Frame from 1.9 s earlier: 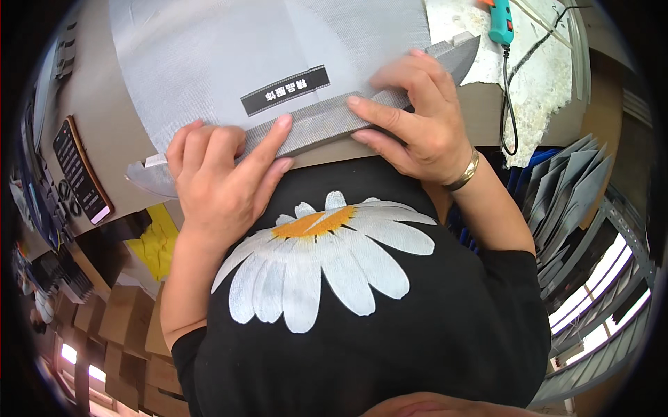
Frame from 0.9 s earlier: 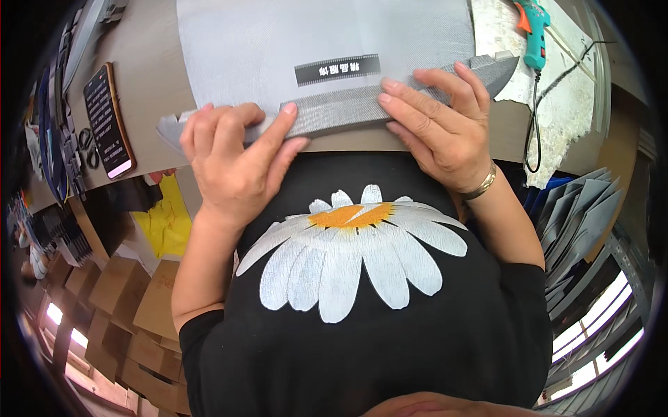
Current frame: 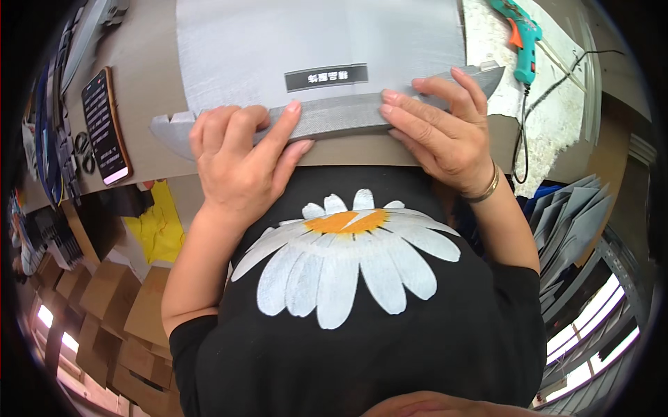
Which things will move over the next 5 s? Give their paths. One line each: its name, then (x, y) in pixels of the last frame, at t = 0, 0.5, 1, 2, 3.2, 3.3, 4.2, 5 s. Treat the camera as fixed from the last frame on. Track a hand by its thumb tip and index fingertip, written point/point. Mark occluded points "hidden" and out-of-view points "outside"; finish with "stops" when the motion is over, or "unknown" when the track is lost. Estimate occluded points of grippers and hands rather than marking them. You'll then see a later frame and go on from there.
gray paper collar strip: (336, 117) (338, 120) (332, 122) (318, 123) (303, 132) (301, 132) (304, 134) (307, 132)
left hand: (292, 145)/(297, 108) (278, 153)/(268, 120) (282, 153)/(275, 120) (252, 162)/(255, 114) (232, 92)/(186, 25) (234, 88)/(193, 28) (243, 56)/(244, 16) (258, 49)/(273, 13)
right hand: (400, 124)/(388, 111) (416, 135)/(414, 113) (398, 134)/(394, 117) (396, 129)/(382, 104) (373, 143)/(361, 130) (374, 144)/(362, 131) (372, 146)/(355, 130) (378, 148)/(361, 131)

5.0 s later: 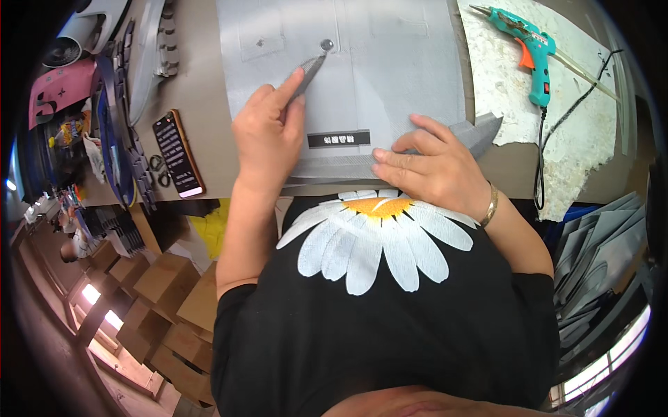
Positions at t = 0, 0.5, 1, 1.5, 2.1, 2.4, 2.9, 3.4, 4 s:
gray paper collar strip: (339, 170) (346, 167) (353, 168) (351, 170) (346, 167) (346, 167) (341, 168) (340, 168) (335, 168)
teal hot glue gun: (533, 44) (533, 44) (533, 44) (533, 44) (533, 44) (533, 44) (533, 44) (567, 49) (373, 123)
gray shirt-printed sheet: (329, 50) (329, 50) (329, 50) (329, 50) (333, 66) (334, 71) (324, 44) (321, 50) (321, 50)
left hand: (297, 100)/(302, 71) (296, 106)/(302, 69) (301, 113)/(308, 75) (302, 119)/(309, 79) (299, 100)/(306, 65) (304, 100)/(309, 70) (276, 115)/(261, 82) (274, 121)/(257, 87) (254, 127)/(235, 94)
right hand: (399, 180)/(382, 168) (437, 171)/(421, 154) (424, 163)/(416, 143) (399, 117)/(380, 65) (380, 92)/(370, 68) (378, 91)/(367, 69) (486, 79)/(481, 47) (549, 77)/(551, 57) (385, 148)/(371, 120)

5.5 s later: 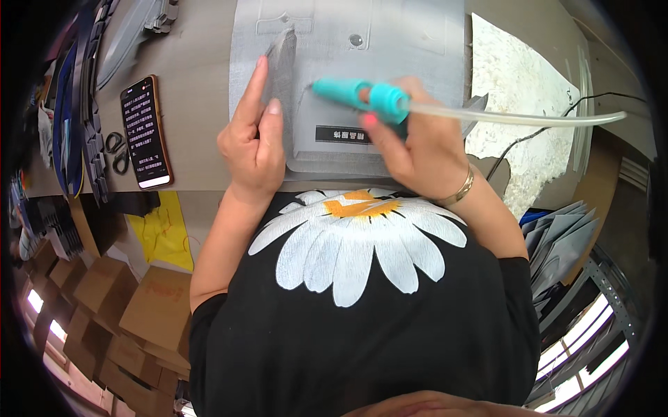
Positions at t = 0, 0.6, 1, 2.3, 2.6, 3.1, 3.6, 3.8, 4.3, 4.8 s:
gray paper collar strip: (339, 164) (345, 166) (344, 165) (344, 165) (344, 165) (344, 165) (344, 165) (344, 165) (355, 156) (357, 154)
teal hot glue gun: (371, 98) (389, 78) (394, 79) (399, 123) (409, 127) (413, 98) (404, 73) (379, 84) (406, 67) (419, 56)
left hand: (271, 104)/(261, 59) (274, 104)/(265, 60) (265, 42)/outside (413, 91)/(438, 73) (447, 90)/(472, 77) (451, 67)/(463, 64) (234, 89)/(203, 52) (271, 98)/(230, 59) (314, 68)/(302, 42) (308, 61)/(305, 46)
right hand: (363, 124)/(379, 104) (382, 101)/(401, 84) (398, 108)/(397, 89) (359, 130)/(376, 117) (371, 132)/(385, 121) (380, 101)/(399, 78) (402, 99)/(417, 71) (380, 112)/(387, 83) (401, 90)/(411, 62) (407, 79)/(422, 58)

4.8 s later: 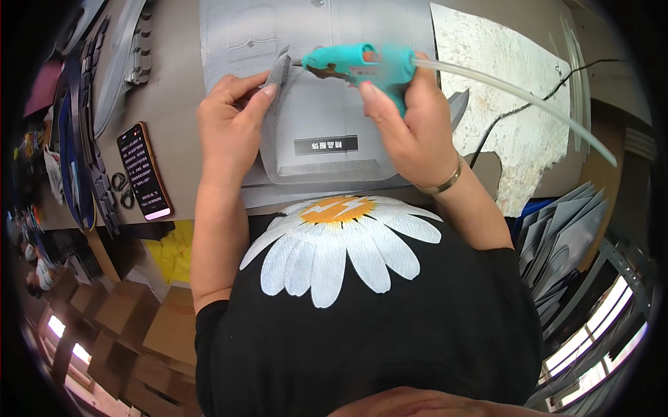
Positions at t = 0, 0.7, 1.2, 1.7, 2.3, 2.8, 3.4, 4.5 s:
gray paper collar strip: (329, 172) (328, 173) (331, 174) (332, 172) (331, 171) (332, 175) (333, 173) (289, 96)
teal hot glue gun: (371, 66) (382, 65) (484, 97) (466, 100) (454, 97) (453, 98) (449, 93) hidden
left hand: (272, 90)/(269, 75) (271, 91)/(267, 76) (281, 94)/(284, 76) (294, 81)/(287, 75) (296, 82)/(292, 69) (276, 111)/(279, 95) (296, 75)/(305, 65) (547, 215)/(587, 186)
right hand: (360, 93)/(376, 66) (380, 87)/(391, 73) (474, 115)/(484, 98) (443, 122)/(463, 103) (434, 119)/(453, 99) (431, 118)/(452, 96) (426, 113)/(447, 93) (454, 198)/(459, 172)

